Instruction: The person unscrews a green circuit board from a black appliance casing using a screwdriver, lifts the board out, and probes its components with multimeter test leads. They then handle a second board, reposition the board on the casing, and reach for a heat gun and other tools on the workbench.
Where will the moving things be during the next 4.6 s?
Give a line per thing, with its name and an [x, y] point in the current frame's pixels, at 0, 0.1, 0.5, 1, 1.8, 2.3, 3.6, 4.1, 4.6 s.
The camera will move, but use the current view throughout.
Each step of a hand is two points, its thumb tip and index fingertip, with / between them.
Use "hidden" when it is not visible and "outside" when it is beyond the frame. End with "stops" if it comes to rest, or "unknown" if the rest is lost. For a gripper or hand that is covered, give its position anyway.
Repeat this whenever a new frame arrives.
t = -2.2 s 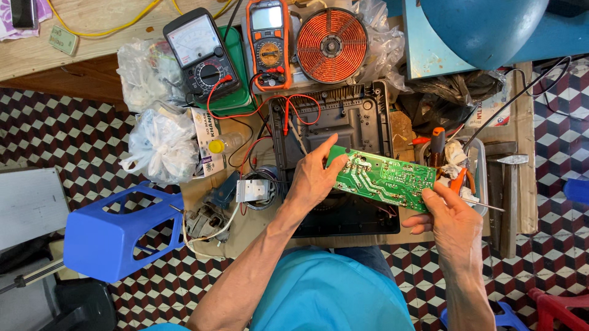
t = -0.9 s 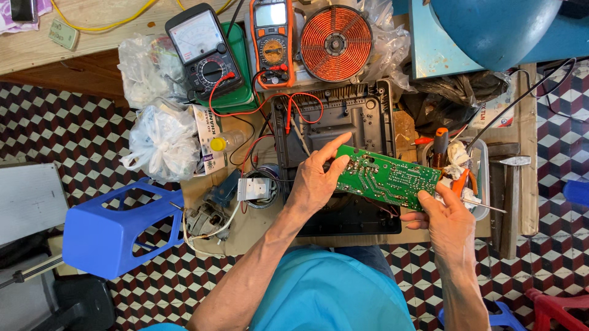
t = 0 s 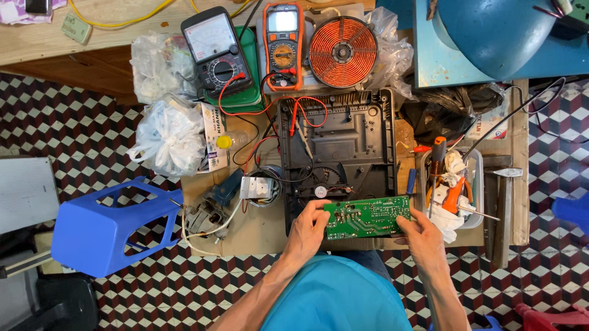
green circuit board: [366, 218] [363, 217] [377, 166] [364, 151] [373, 188] [387, 177] [375, 170] stops
black appliance casing with fan: [338, 164] [338, 164] [338, 164] [338, 164] [338, 164] [338, 164] [324, 156] [316, 152] [318, 163]
left hand: [327, 212]/[327, 202] [325, 213]/[325, 206] [344, 183]/[345, 180] [314, 162]/[317, 157] [336, 196]/[339, 190] [350, 181]/[350, 182] [301, 205]/[299, 209] [296, 204]/[291, 205] [328, 177]/[320, 162]
right hand: [400, 217]/[401, 206] [396, 213]/[398, 202] [407, 144]/[412, 132] [401, 184]/[405, 172] [466, 150]/[468, 128] [449, 257]/[448, 245] [392, 170]/[391, 159] [406, 165]/[403, 153] [388, 193]/[379, 170]

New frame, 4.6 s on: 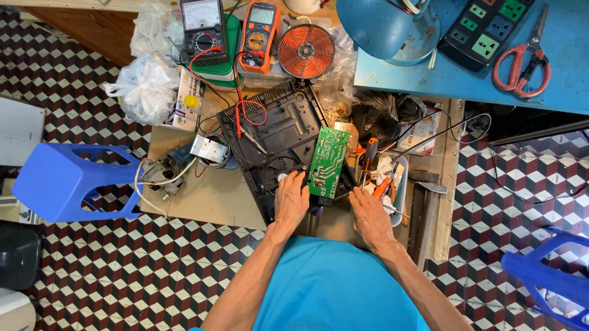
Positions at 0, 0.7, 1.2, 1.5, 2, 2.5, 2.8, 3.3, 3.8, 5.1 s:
soldering iron with black and orange handle: [371, 151] [371, 151] [371, 151] [371, 151] [396, 158] [437, 192] [439, 195] [419, 197] [419, 202] [379, 144]
left hand: [306, 187]/[302, 172] [320, 192]/[317, 167] [331, 199]/[333, 189] [316, 234]/[317, 226] [335, 205]/[337, 199] [348, 202]/[344, 205] [344, 196]/[339, 200] [354, 192]/[347, 193] [351, 183]/[347, 182] [356, 174]/[355, 170]
right hand: [358, 216]/[353, 192] [390, 219]/[397, 201] [384, 178]/[382, 167] [364, 166]/[361, 164] [368, 178]/[373, 179] [390, 220]/[390, 219] [387, 219]/[390, 218] [386, 217]/[390, 212] [390, 215]/[392, 212] [385, 194]/[381, 175]

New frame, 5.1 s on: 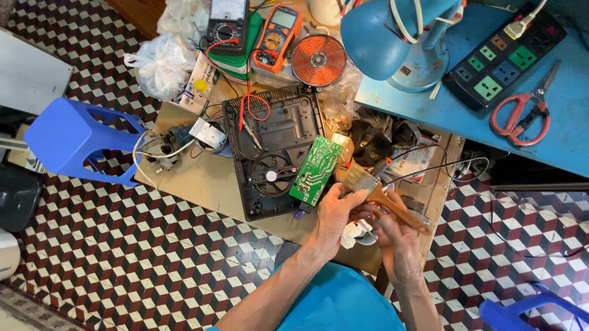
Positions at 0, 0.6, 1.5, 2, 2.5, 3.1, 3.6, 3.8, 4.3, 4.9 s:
green circuit board: [316, 171] [316, 171] [316, 171] [316, 171] [357, 197] [363, 195] [369, 186] [369, 186] [339, 146] [321, 159]
black appliance casing with fan: [278, 152] [278, 152] [311, 170] [317, 174] [318, 172] [318, 172] [318, 172] [318, 168] [314, 171] [315, 177]
paintbrush with wooden handle: [379, 195] [341, 222] [342, 219] [347, 226] [368, 257] [397, 254] [385, 198] [377, 195] [362, 167] [348, 175]
left hand: [360, 192]/[359, 188] [290, 207]/[320, 207] [281, 228]/[272, 215] [285, 231]/[279, 219] [362, 182]/[355, 181] [333, 179]/[339, 174] [284, 190]/[274, 181] [296, 190]/[289, 182] [291, 197]/[289, 189] [277, 196]/[275, 195]
right hand: [385, 218]/[385, 198] [348, 220]/[341, 215] [340, 220]/[343, 210] [344, 226]/[349, 217] [363, 262]/[367, 257] [393, 246]/[393, 243] [359, 188]/[395, 190] [351, 189]/[393, 190] [347, 177]/[361, 138] [334, 176]/[323, 148]

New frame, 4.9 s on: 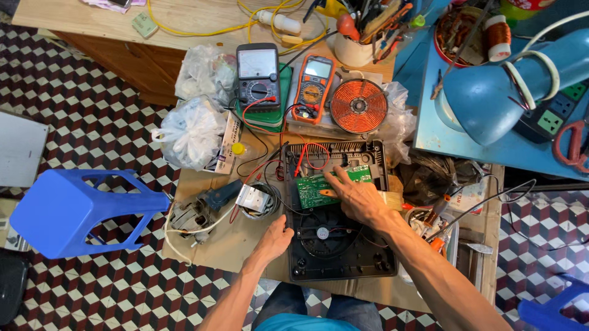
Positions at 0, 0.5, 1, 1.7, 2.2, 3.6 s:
green circuit board: [333, 186] [336, 186] [331, 195] [328, 205] [333, 200] [363, 201]
paintbrush with wooden handle: [361, 197] [391, 256] [385, 243] [338, 226] [351, 217] [335, 214]
left hand: [290, 228]/[287, 226] [315, 214]/[309, 192] [322, 210]/[323, 178] [316, 224]/[316, 191] [320, 219]/[321, 187] [339, 204]/[339, 200]
right hand: [346, 199]/[331, 173] [382, 257]/[383, 245] [386, 250]/[387, 241] [343, 225]/[343, 216] [353, 218]/[353, 210] [538, 247]/[533, 242]

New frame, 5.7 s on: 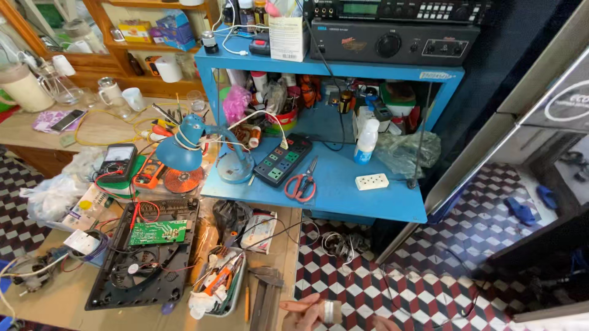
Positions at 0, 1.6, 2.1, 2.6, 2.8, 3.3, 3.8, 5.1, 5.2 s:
paintbrush with wooden handle: [313, 309] hidden hidden [270, 228] [271, 206] [296, 233] [348, 297] outside outside
orange soldering gun with black cord: hidden hidden [302, 122] [315, 157] [329, 169] [341, 201] [406, 229] outside outside

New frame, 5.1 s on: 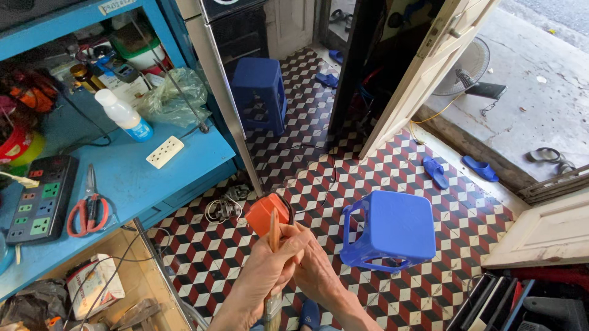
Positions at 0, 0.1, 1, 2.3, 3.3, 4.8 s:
paintbrush with wooden handle: [273, 271] [255, 268] [180, 308] [159, 289] [151, 307] [139, 297]
orange soldering gun with black cord: [270, 218] [271, 218] [301, 162] [190, 225] [197, 260] [136, 236]
left hand: [292, 225]/[299, 240] [278, 215]/[284, 216] [193, 290]/[194, 275] [178, 247]/[174, 228] [175, 268]/[179, 254] [102, 258]/[129, 262]
right hand: [287, 260]/[283, 231] [290, 257]/[286, 223] [303, 200]/[293, 179] [218, 286]/[209, 251] [296, 187]/[294, 189] [263, 250]/[262, 252]

